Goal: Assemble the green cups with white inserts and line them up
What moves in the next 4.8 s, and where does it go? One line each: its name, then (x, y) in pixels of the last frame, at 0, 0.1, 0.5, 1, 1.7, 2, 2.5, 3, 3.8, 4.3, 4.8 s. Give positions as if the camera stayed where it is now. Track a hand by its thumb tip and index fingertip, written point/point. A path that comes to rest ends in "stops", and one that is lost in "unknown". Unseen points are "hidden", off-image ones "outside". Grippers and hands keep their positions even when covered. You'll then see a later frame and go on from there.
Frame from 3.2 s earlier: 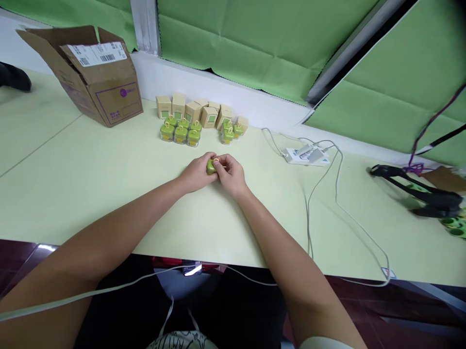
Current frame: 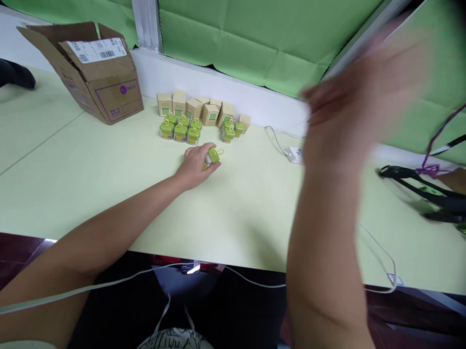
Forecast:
green cup: (213, 155) (214, 156) (218, 157) (223, 155) (223, 157) (220, 157) (221, 153) (221, 157) (219, 157) (226, 156) (223, 162)
left hand: (218, 164)/(216, 150) (218, 163)/(216, 149) (220, 166)/(220, 148) (216, 162)/(222, 148) (220, 158)/(216, 152) (214, 159)/(211, 155) (221, 161)/(215, 153) (216, 163)/(221, 153) (214, 163)/(215, 158) (212, 160)/(210, 153) (207, 151)/(202, 152)

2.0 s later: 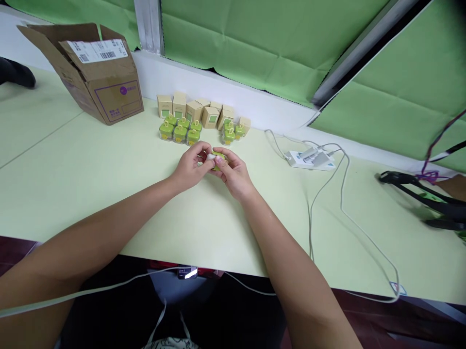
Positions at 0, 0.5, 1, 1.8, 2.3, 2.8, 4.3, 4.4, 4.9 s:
left hand: (213, 161)/(210, 156) (220, 163)/(215, 154) (216, 165)/(221, 155) (213, 165)/(214, 160) (211, 162)/(210, 154) (207, 153)/(201, 154) (216, 164)/(218, 144) (217, 166)/(220, 146) (218, 167)/(220, 148)
right hand: (217, 158)/(214, 150) (219, 157)/(216, 146) (217, 157)/(215, 149) (212, 156)/(210, 151) (223, 151)/(223, 146) (221, 152)/(222, 155) (222, 153)/(221, 156) (222, 155)/(222, 157) (220, 159)/(220, 160)

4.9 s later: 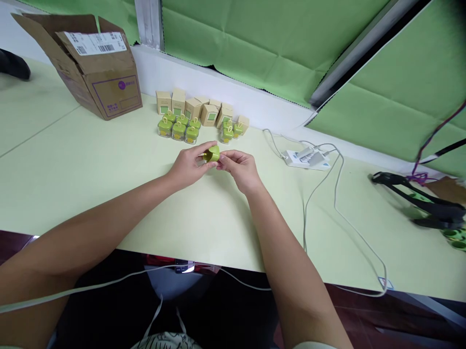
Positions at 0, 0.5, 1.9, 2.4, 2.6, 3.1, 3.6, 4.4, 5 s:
green cup: (212, 154) (215, 152) (232, 161) (231, 163) (229, 163) (221, 168) stops
left hand: (216, 164)/(219, 145) (213, 156)/(217, 153) (209, 158)/(208, 159) (207, 166)/(206, 169) (206, 167)/(204, 172) (207, 168)/(207, 173) (208, 170)/(207, 174) stops
right hand: (218, 155)/(218, 156) (222, 153)/(221, 155) (231, 152)/(228, 151) (226, 157)/(225, 155) (225, 157)/(222, 157) (223, 163)/(217, 162) stops

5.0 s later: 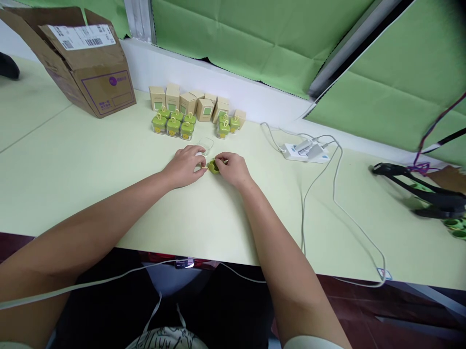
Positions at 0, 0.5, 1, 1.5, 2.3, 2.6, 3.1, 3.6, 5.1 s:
green cup: (213, 167) (217, 163) (216, 165) (214, 168) (211, 167) (211, 167) (218, 166) (215, 176) (208, 173)
left hand: (205, 169)/(203, 170) (205, 169)/(204, 170) (206, 169)/(204, 169) (205, 170)/(203, 170) (198, 168)/(205, 160) (186, 147)/(193, 142) (212, 175)/(223, 173) (211, 179)/(217, 179) (210, 181)/(214, 168)
right hand: (218, 160)/(213, 161) (219, 159)/(214, 161) (217, 161)/(212, 162) (218, 162)/(213, 161) (220, 151)/(217, 149) (203, 171)/(200, 170) (234, 146)/(230, 146) (225, 147)/(223, 148) (222, 148)/(225, 145)

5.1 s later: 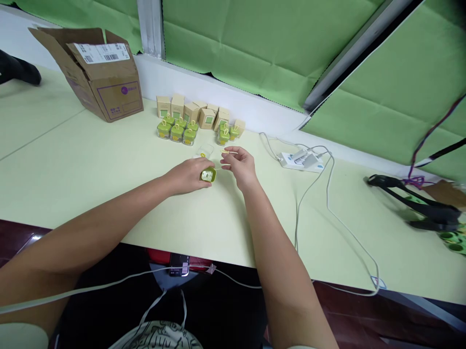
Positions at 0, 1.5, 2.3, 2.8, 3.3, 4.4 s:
green cup: (208, 174) hidden (207, 165) (207, 169) (206, 166) (187, 144)
left hand: (210, 184)/(214, 172) (198, 167)/(208, 161) (204, 167)/(215, 160) (207, 170)/(219, 162) (211, 171)/(217, 163) (196, 151)/(192, 135)
right hand: (222, 153)/(225, 151) (204, 165)/(199, 171) (202, 163)/(205, 162) (207, 166)/(207, 163) (202, 165)/(208, 165) (200, 175)/(196, 156)

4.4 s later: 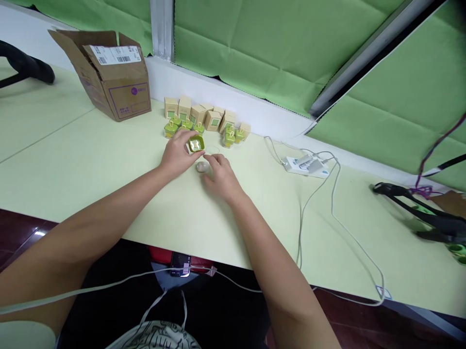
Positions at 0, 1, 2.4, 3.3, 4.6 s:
green cup: (195, 144) (202, 155) (203, 160) (203, 158) (206, 161)
white insert: (202, 166) (215, 154) (211, 159) (210, 157) (213, 159)
left hand: (202, 152)/(199, 136) (207, 162)/(209, 150) (208, 164)/(213, 153) (210, 164)/(211, 152) (213, 166)/(217, 155)
right hand: (205, 176)/(201, 157) (215, 153)/(218, 151) (207, 160)/(209, 156) stops

